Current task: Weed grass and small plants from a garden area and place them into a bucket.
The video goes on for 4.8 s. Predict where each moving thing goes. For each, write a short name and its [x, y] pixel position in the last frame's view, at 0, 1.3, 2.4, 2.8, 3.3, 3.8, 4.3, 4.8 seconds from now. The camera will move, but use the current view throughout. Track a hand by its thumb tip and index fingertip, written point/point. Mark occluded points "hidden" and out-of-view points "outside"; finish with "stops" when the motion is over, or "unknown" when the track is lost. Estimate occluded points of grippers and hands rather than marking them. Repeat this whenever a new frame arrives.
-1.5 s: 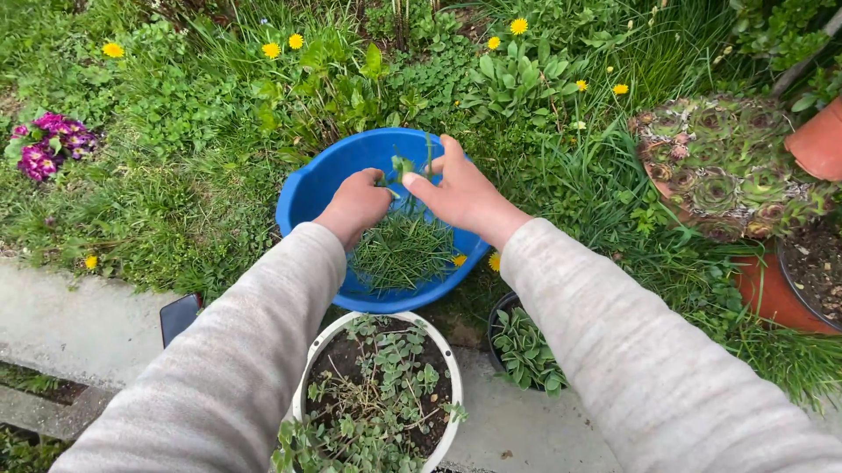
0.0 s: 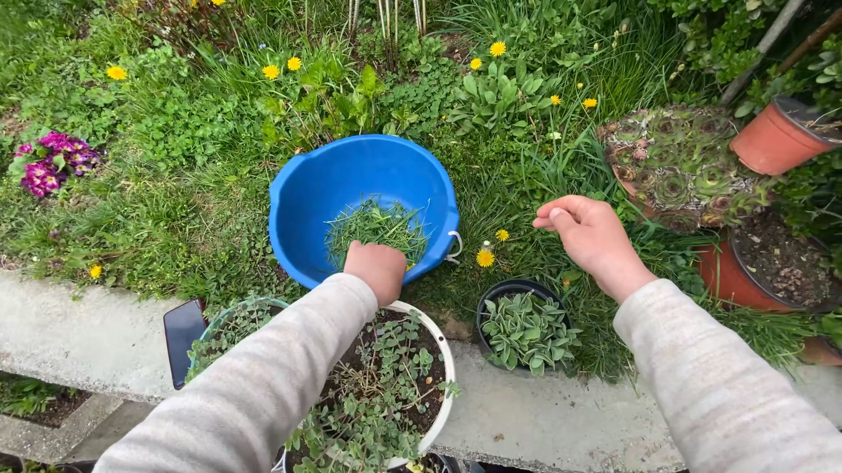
long pale dandelion stem: hidden [465, 242] [402, 166] [391, 238] stops
left hand: [390, 277]/[390, 279] [456, 230]/[438, 250] [445, 273]/[429, 266] [430, 292]/[418, 283] [427, 298]/[418, 287] [432, 288]/[420, 282] [514, 258]/[506, 251] [530, 268]/[521, 271]
right hand: [558, 214]/[537, 213] [485, 256]/[484, 268] [417, 178]/[412, 184] [478, 221]/[461, 226] [643, 298]/[625, 298] [584, 323]/[584, 307] [552, 303]/[565, 284] [549, 313]/[551, 313]

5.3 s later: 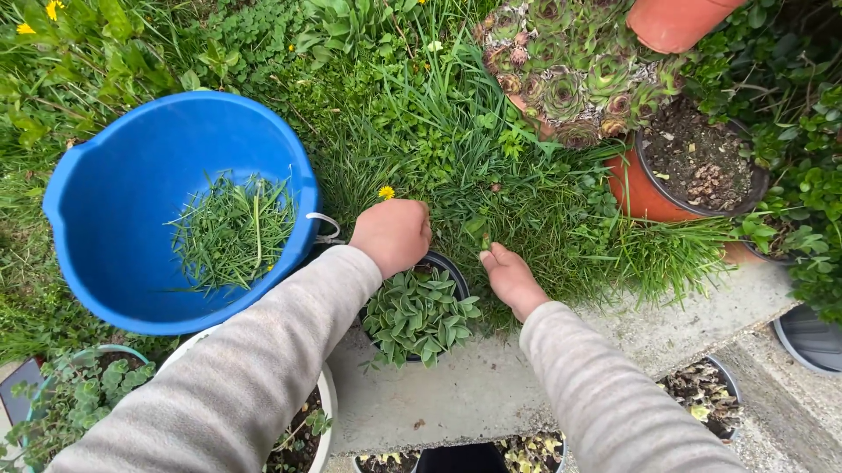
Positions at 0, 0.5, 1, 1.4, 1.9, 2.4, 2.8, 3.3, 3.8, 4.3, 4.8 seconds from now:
small weed with orange bud: [485, 243] [504, 242] [535, 268] [538, 244] [532, 247] [530, 248] [525, 250] [529, 247] [521, 248] [512, 249] [520, 247]
left hand: [423, 227]/[418, 235] [415, 223]/[413, 232] [426, 200]/[423, 207] [481, 209]/[454, 212] [476, 218]/[470, 228] [438, 187]/[410, 208] [406, 256]/[401, 246] [386, 256]/[388, 256] [393, 231]/[393, 236] [401, 235]/[401, 244] [422, 239]/[409, 246]
right hand: [483, 254]/[486, 248] [501, 252]/[490, 251] [532, 280]/[519, 284] [531, 251]/[524, 265] [525, 257]/[516, 267] [523, 258]/[514, 268] [521, 261]/[513, 270] [525, 258]/[517, 265] [517, 264]/[508, 267] [508, 262]/[497, 264] [515, 261]/[505, 261]

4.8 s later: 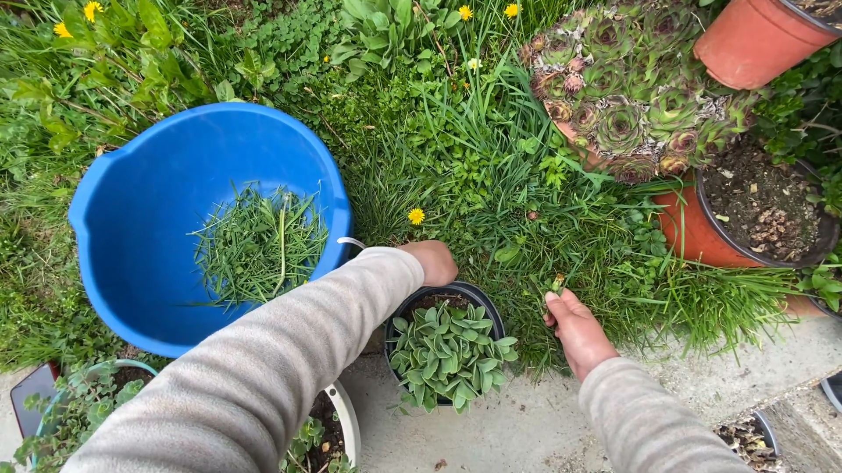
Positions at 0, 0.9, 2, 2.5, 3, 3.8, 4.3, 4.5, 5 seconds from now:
small weed with orange bud: [556, 284] [565, 284] [285, 189] hidden hidden hidden hidden hidden hidden
left hand: [450, 265]/[435, 270] [280, 214]/[261, 209] [196, 284]/[213, 278] [198, 311]/[215, 294] [292, 322]/[311, 310] [384, 384]/[387, 373] [458, 423]/[454, 406] [479, 411]/[473, 390] [492, 380]/[484, 361]
right hand: [549, 298]/[537, 296] [559, 296]/[549, 302] [212, 216]/[256, 230] [311, 259]/[288, 227] [518, 286]/[486, 279] [631, 353]/[593, 341] [715, 407]/[673, 390] [757, 421]/[712, 401] [715, 390]/[679, 379]

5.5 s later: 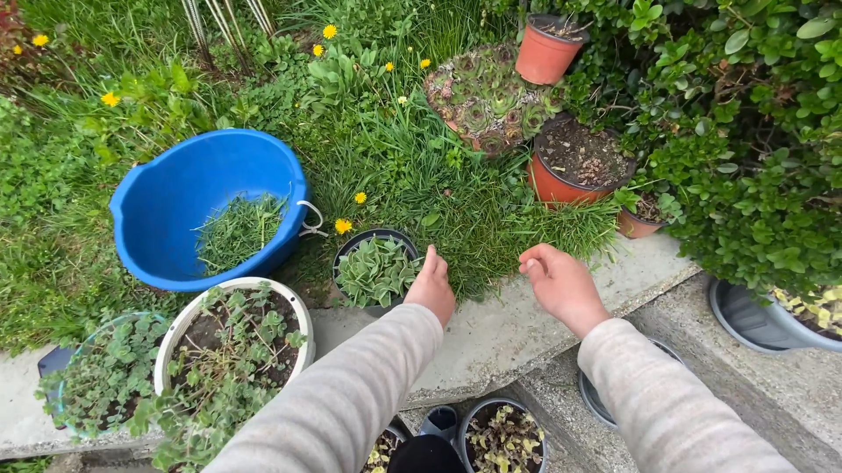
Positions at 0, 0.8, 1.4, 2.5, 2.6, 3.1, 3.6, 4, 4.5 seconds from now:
handful of grass and leaves: hidden hidden hidden hidden hidden hidden hidden [538, 200] [512, 222]
bunch of grass blades: hidden hidden [549, 253] [536, 230] [536, 221] [516, 231] hidden hidden hidden
left hand: [443, 301]/[437, 293] [437, 307]/[435, 316] [483, 246]/[476, 249] [509, 197]/[513, 201] [502, 204]/[504, 209] [494, 238]/[485, 255] [510, 201]/[481, 198] [529, 224]/[521, 224] [491, 239]/[488, 250]
right hand: [532, 266]/[518, 264] [555, 233]/[539, 256] [561, 248]/[553, 257] [542, 232]/[548, 253] [539, 223]/[543, 243] [519, 238]/[520, 254] [505, 246]/[514, 253] [503, 264]/[505, 270] [500, 256]/[502, 267]

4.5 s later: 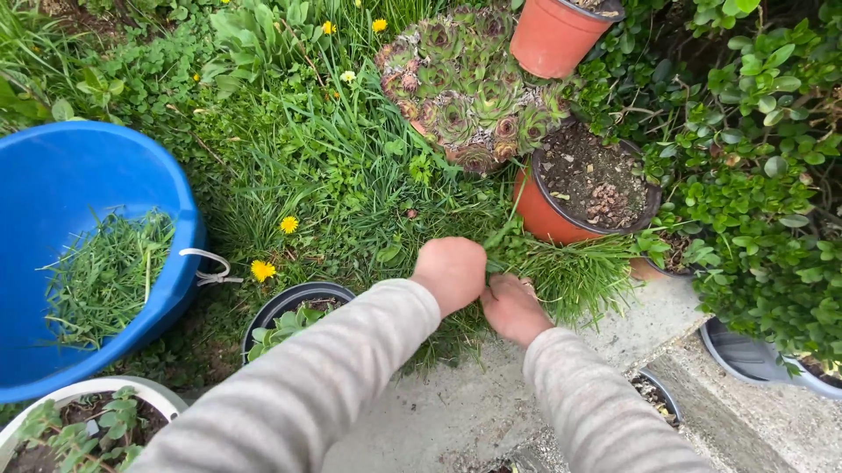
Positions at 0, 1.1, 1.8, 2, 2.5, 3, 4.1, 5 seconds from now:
handful of grass and leaves: [495, 244] hidden [69, 180] [9, 207] hidden hidden hidden hidden
bunch of grass blades: hidden [490, 260] [145, 152] [42, 181] hidden hidden hidden hidden
left hand: [469, 267]/[465, 279] [342, 235]/[338, 232] [75, 213]/[86, 220] [6, 242]/outside [54, 258]/[72, 252] [350, 238]/[351, 237] [566, 268]/[550, 254] [526, 283]/[504, 303]
right hand: [480, 289]/[481, 297] [497, 265]/[486, 287] [144, 169]/[184, 182] [33, 235]/[87, 198] [180, 261]/[143, 231] [496, 267]/[493, 262] [584, 277]/[573, 291] [585, 288]/[568, 302]

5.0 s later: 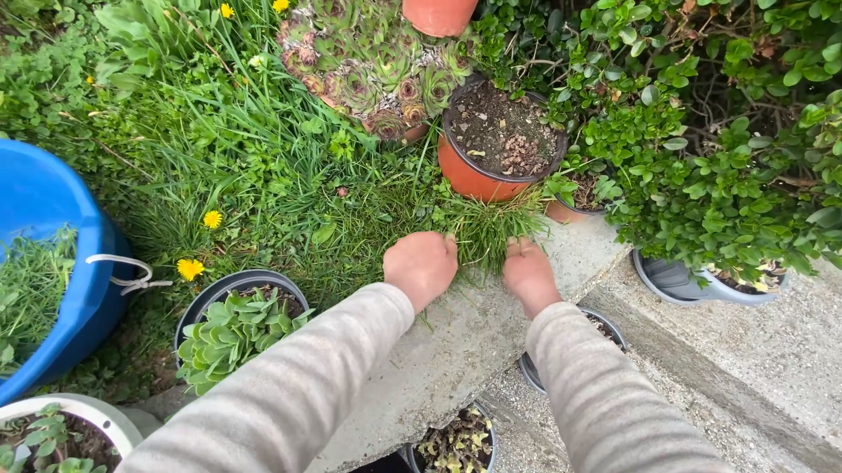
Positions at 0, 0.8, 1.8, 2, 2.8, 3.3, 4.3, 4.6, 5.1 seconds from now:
small tuft of grass: [514, 238] [519, 252] [496, 247] [496, 247] [501, 249] [494, 262] [449, 272] [461, 285] hidden
left hand: [455, 242]/[441, 265] [479, 268]/[468, 279] [437, 282]/[429, 290] [432, 289]/[427, 297] [409, 328]/[403, 328] [418, 315]/[389, 336] [375, 345]/[369, 347] [402, 364]/[398, 365] [410, 324]/[382, 323]
right hand: [520, 242]/[508, 257] [521, 253]/[506, 263] [487, 250]/[497, 262] [488, 249]/[498, 259] [504, 255]/[502, 258] [503, 264]/[491, 277] [445, 280]/[443, 301] [459, 292]/[450, 311] [396, 303]/[439, 298]

